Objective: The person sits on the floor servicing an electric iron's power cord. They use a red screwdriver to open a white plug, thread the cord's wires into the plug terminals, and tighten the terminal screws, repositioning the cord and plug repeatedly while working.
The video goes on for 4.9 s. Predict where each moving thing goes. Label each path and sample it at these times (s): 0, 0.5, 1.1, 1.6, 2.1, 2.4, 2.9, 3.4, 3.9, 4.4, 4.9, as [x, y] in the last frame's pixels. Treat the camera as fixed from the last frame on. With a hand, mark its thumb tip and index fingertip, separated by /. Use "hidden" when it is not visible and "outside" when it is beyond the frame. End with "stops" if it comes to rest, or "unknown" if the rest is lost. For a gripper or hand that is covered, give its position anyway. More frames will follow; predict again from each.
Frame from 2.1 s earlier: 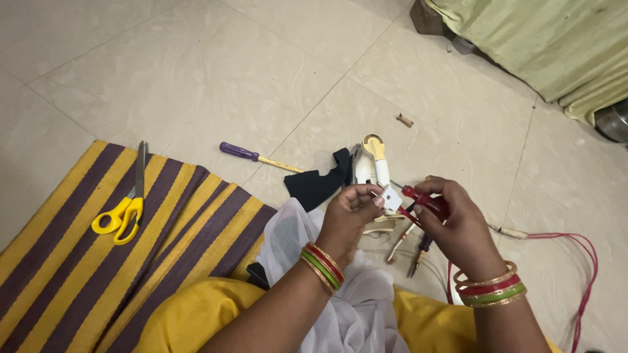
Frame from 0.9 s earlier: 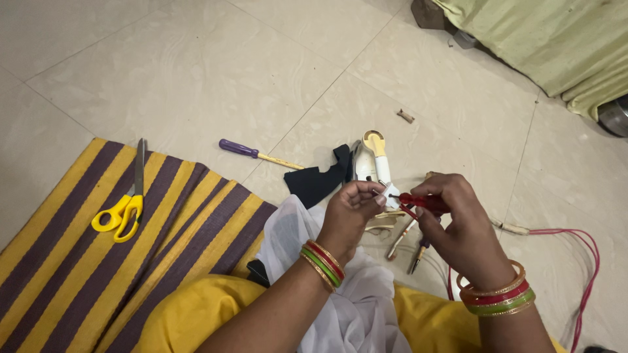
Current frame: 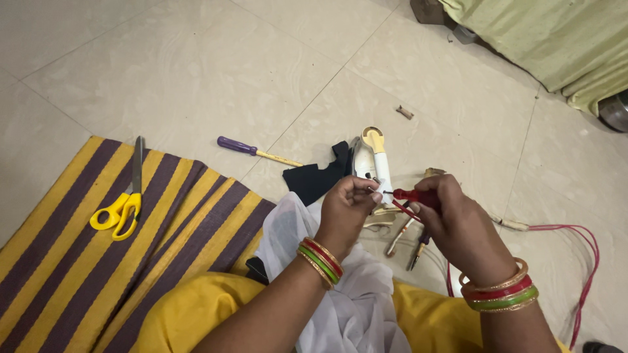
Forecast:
right hand: [419, 207]/[426, 188] [420, 198]/[412, 190] [414, 201]/[424, 194] [416, 203]/[427, 194] [420, 192]/[430, 193] [410, 206]/[417, 189] [413, 206]/[424, 192] [406, 206]/[413, 192] [413, 209]/[423, 194] [415, 215]/[422, 199] [416, 209]/[413, 193]

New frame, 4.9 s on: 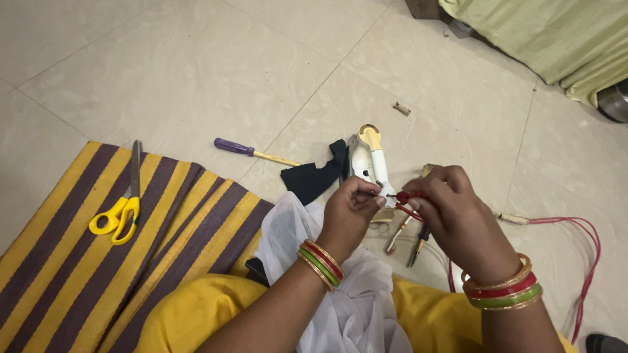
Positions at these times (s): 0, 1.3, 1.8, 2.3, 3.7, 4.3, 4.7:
red screwdriver: [410, 198] [425, 199] [422, 200] [424, 199] [447, 178] [411, 167] [407, 169]
right hand: [414, 205]/[411, 190] [418, 198]/[432, 190] [417, 209]/[423, 193] [413, 197]/[426, 180] [471, 170]/[461, 169] [399, 208]/[401, 176] [394, 209]/[397, 178]

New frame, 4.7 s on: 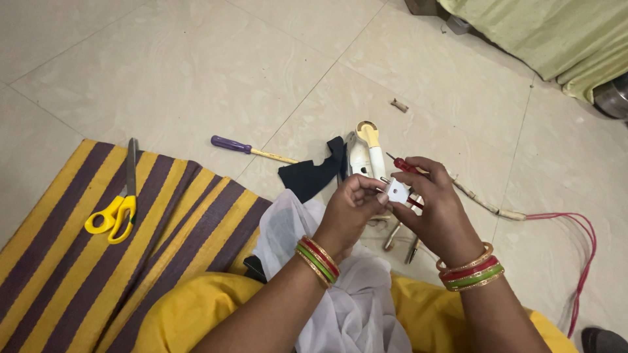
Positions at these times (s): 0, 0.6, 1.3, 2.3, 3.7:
white two-pin plug with red cord: [397, 191] [399, 188] [387, 188] [381, 189] [372, 192]
red screwdriver: [405, 166] [398, 171] hidden [403, 194] [412, 183]
left hand: [385, 196]/[383, 188] [379, 187]/[376, 175] [387, 198]/[387, 179] [376, 187]/[376, 178] [373, 203]/[364, 177]
right hand: [393, 206]/[395, 175] [394, 203]/[394, 174] [395, 198]/[386, 182] [396, 201]/[394, 188] [411, 195]/[406, 174]

